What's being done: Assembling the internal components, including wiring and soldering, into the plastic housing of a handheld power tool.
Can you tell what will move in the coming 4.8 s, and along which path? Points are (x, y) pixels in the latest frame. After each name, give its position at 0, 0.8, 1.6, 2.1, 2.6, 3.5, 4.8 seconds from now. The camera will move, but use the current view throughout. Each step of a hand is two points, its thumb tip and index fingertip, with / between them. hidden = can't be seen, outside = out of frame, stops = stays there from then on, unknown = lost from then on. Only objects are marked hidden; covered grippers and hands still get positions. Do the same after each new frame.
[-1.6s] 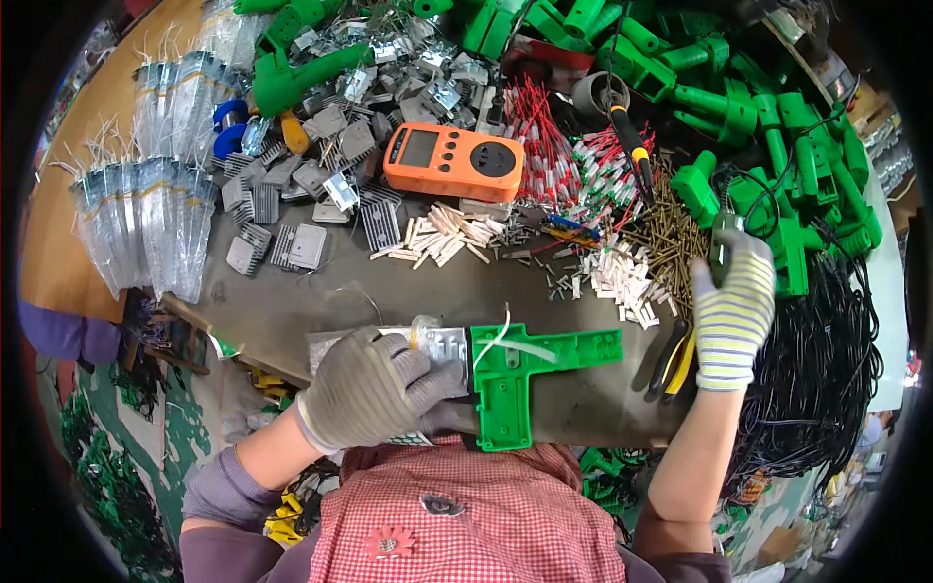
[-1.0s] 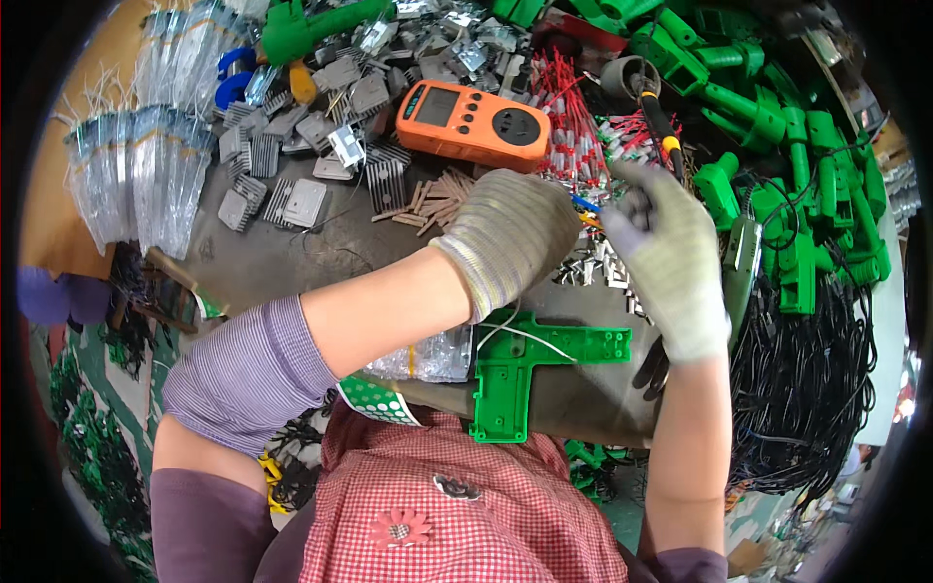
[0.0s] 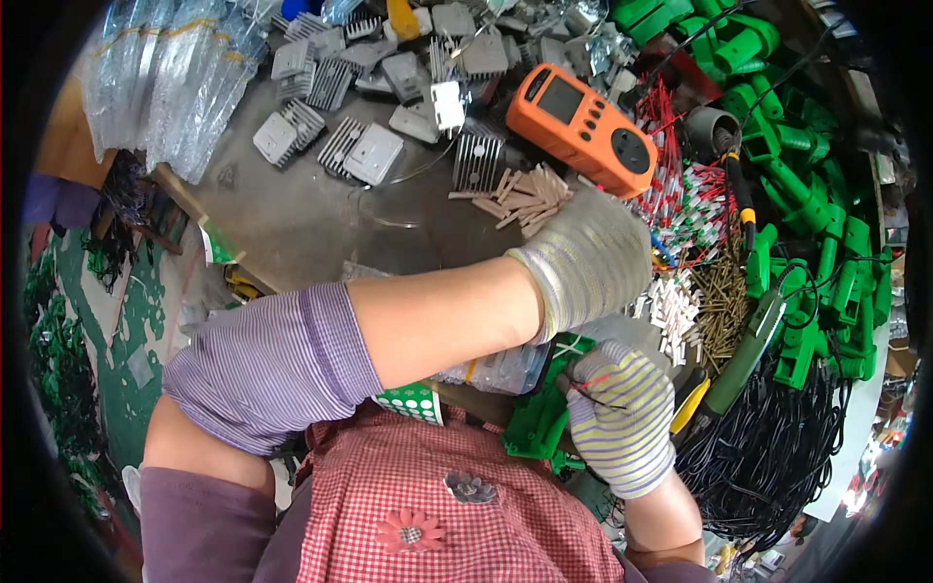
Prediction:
green plastic housing with bubble-wrapped metal blade: (554, 382) (554, 382) (554, 382) (554, 382) (558, 394) (540, 439) (553, 396)
indicator light with red and black leads: (590, 385) (639, 337) (628, 374) (596, 398) (578, 356) (586, 408) (610, 392)
indicator light with red and black leads: hidden hidden (550, 335) (553, 346) (497, 330) hidden (614, 404)
left hand: (615, 269)/(599, 249) (592, 283)/(587, 275) (561, 367)/(541, 352) (568, 366)/(548, 353) (560, 361)/(535, 351) (600, 470)/(566, 445) (511, 394)/(559, 317)
right hand: (568, 388)/(582, 380) (648, 319)/(664, 306) (593, 371)/(597, 357) (579, 376)/(583, 367) (589, 368)/(584, 345) (563, 385)/(575, 371) (577, 392)/(603, 385)

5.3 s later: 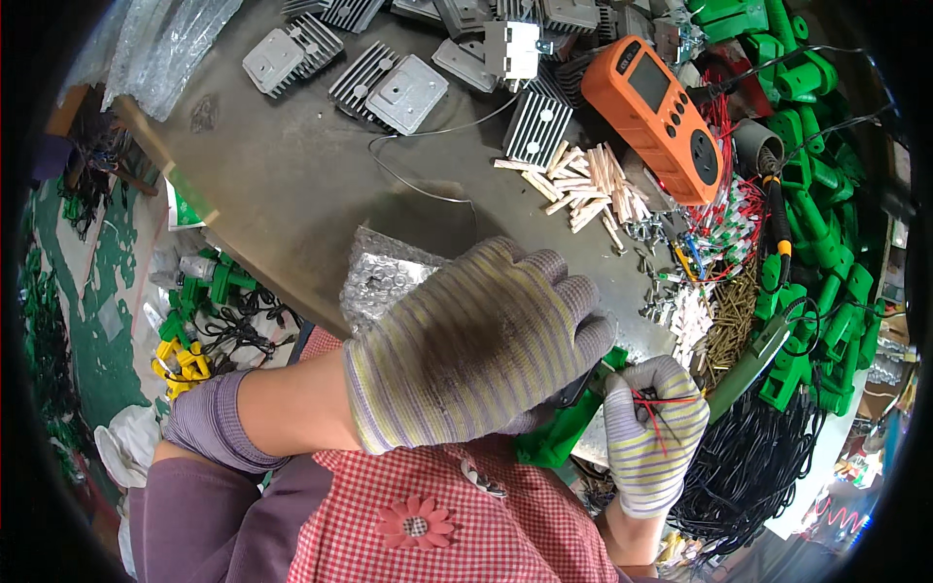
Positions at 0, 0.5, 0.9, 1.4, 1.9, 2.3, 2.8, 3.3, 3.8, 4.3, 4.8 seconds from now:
green plastic housing with bubble-wrapped metal blade: (577, 407) (573, 415) (569, 416) (576, 426) (630, 412) (632, 400) (616, 400) (554, 375) (562, 393) stops
indicator light with red and black leads: (649, 401) (637, 400) (627, 397) (627, 435) (669, 460) (668, 440) (658, 436) (658, 381) (658, 381) (658, 381) hidden
indicator light with red and black leads: (655, 421) (648, 412) (633, 409) (624, 456) (666, 477) (665, 462) (662, 452) (652, 375) (652, 375) (652, 375) hidden
left hand: (529, 401)/(593, 326) (534, 399)/(593, 324) (539, 394)/(602, 322) (547, 362)/(578, 322) (550, 412)/(583, 374) (554, 415)/(595, 372) (554, 398)/(581, 362) (476, 390)/(535, 300) (497, 389)/(549, 302) (573, 362)/(571, 344) (608, 381)/(624, 378)
right hand: (613, 389)/(625, 391) (600, 388)/(618, 382) (596, 397)/(619, 390) (588, 398)/(665, 345) (608, 428)/(608, 377) (601, 413)/(604, 372) (581, 420)/(585, 356) (619, 394)/(655, 395) (609, 398)/(631, 392) (602, 391)/(629, 387) (583, 389)/(605, 368)

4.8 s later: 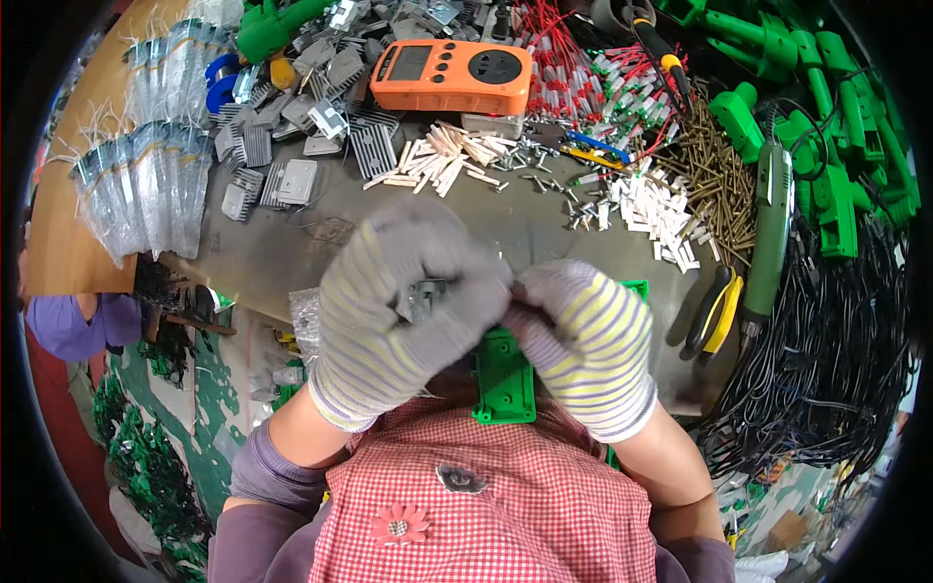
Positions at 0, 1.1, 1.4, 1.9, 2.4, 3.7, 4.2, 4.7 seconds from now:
indicator light with red and black leads: hidden (543, 293) (519, 263) (521, 264) (539, 288) (540, 308) (541, 300) (539, 299)
indicator light with red and black leads: hidden (547, 294) (516, 259) (522, 259) (538, 282) (544, 314) (545, 302) (543, 300)
short white insulating sleeve: hidden hidden hidden hidden hidden hidden (662, 248) (581, 302)
left hand: (483, 294)/(474, 280) (484, 274)/(483, 260) (494, 278)/(503, 249) (495, 276)/(495, 262) (515, 345)/(521, 320) (514, 322)/(511, 306) (517, 314)/(512, 292) (520, 314)/(508, 294)
right hand: (508, 320)/(515, 291) (528, 306)/(540, 282) (507, 300)/(525, 282) (522, 305)/(534, 278) (562, 334)/(572, 325) (645, 249)/(653, 240) (639, 241)/(644, 224) (586, 308)/(593, 285)

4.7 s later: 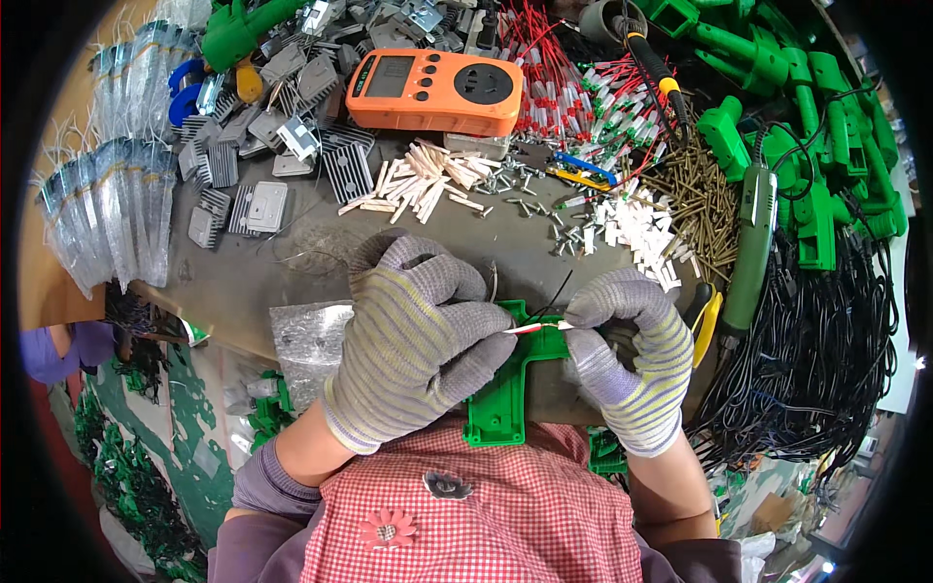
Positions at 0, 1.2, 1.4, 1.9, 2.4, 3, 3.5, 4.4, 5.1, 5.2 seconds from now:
green plastic housing with bubble-wrapped metal blade: (512, 353) (533, 356) (514, 355) (455, 367) stops
indicator light with red and black leads: (525, 328) (463, 334) stops
indicator light with red and black leads: (529, 329) (469, 335) stops
short white insulating sleeve: (564, 325) (460, 328) stops
black power cord: hidden (784, 341) (826, 365) (687, 218) (682, 223) (687, 224) (693, 229) stops
long cream insulating sleeve: hidden hidden hidden hidden hidden hidden (498, 348) (490, 354) (531, 369) (537, 371)
left hand: (507, 346)/(495, 326) (465, 353)/(469, 271) (412, 379)/(391, 278) (375, 391)/(383, 294) (373, 224)/(362, 218) (369, 232)/(369, 220) (550, 353)/(538, 340) (523, 371)/(514, 346) (528, 384)/(528, 368) (529, 392)/(531, 379)
right hand: (573, 338)/(581, 317) (733, 380)/(773, 339) (846, 396)/(851, 339) (707, 231)/(726, 183) (585, 324)/(603, 312) (554, 343)/(550, 321) (549, 371)/(566, 355) (557, 389)/(570, 368) (565, 396)/(579, 347) (573, 395)/(594, 342)

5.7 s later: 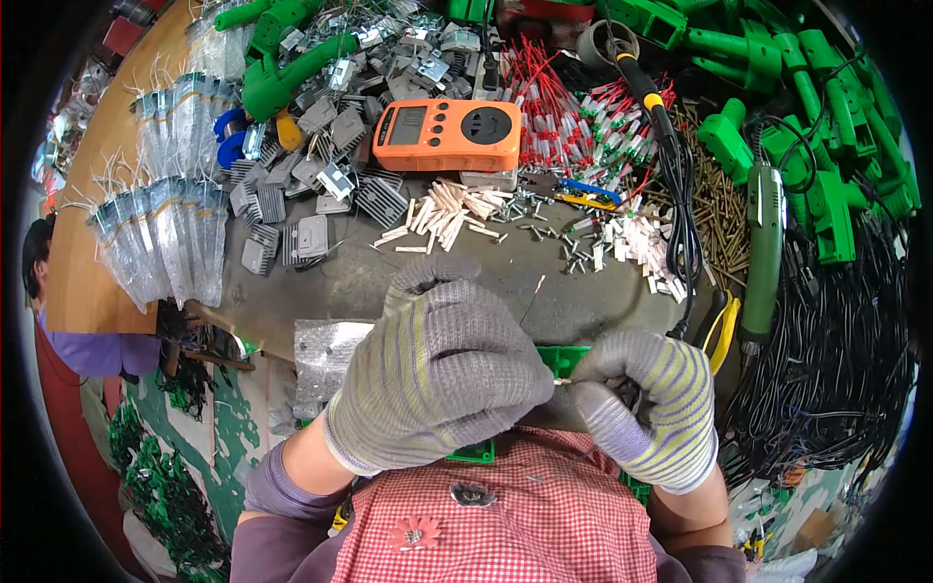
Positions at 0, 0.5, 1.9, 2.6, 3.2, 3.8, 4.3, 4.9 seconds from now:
short white insulating sleeve: (463, 356) (463, 356) (463, 356) (480, 333) stops
black power cord: (682, 239) (684, 241) (671, 242) (668, 238) (648, 254) (621, 255) (615, 259) (630, 254)
long cream insulating sleeve: (563, 382) hidden (557, 387) (549, 410) (541, 430) hidden hidden (570, 427)
left hand: (529, 404)/(536, 381) (539, 412)/(533, 405) (376, 348)/(355, 353) (468, 410)/(452, 363) (449, 397)/(454, 375) (420, 380)/(419, 347) (452, 389)/(449, 374) (479, 413)/(471, 397)
right hand: (574, 402)/(580, 384) (562, 406)/(573, 393) (561, 393)/(564, 362) (513, 338)/(518, 324) (497, 399)/(494, 393) (456, 399)/(465, 378) (457, 406)/(466, 381) (528, 404)/(525, 404)

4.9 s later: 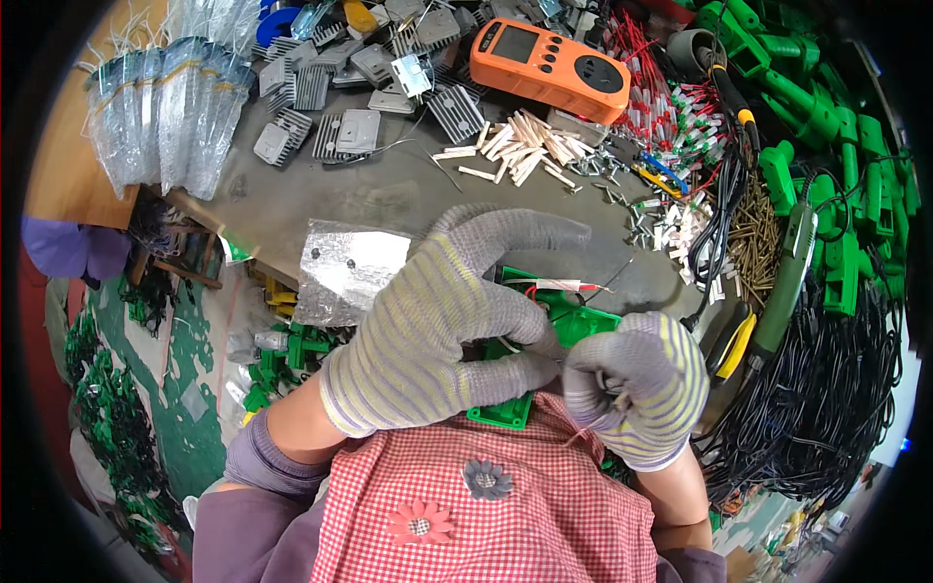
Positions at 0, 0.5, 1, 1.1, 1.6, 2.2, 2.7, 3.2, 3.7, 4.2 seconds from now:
indicator light with red and black leads: (535, 293) (535, 293) (535, 293) (535, 293) (535, 293) (535, 293) (535, 293) (535, 293) (535, 293) (555, 285)
indicator light with red and black leads: (539, 294) (539, 294) (539, 294) (539, 294) (539, 294) (539, 294) (539, 294) (539, 294) (539, 294) (560, 286)
short white insulating sleeve: (558, 286) (558, 286) (558, 286) (558, 286) (558, 286) (558, 286) (558, 286) (558, 286) (558, 286) (539, 282)
long cream insulating sleeve: (618, 401) (618, 386) (618, 371) (636, 374) hidden hidden hidden hidden (587, 402) (599, 376)
left hand: (532, 372)/(531, 352) (534, 358)/(535, 335) (535, 371)/(543, 348) (527, 377)/(547, 357) (551, 371)/(550, 350) (535, 359)/(536, 340) (536, 362)/(543, 337) (518, 371)/(529, 350) (573, 337)/(599, 186) (596, 308)/(613, 226)
right hand: (573, 371)/(576, 370) (582, 396)/(597, 372) (581, 376)/(591, 360) (594, 375)/(613, 358) (576, 373)/(596, 369) (569, 383)/(579, 359) (574, 371)/(588, 350) (562, 409)/(588, 357) (575, 412)/(593, 386) (588, 353)/(613, 351)

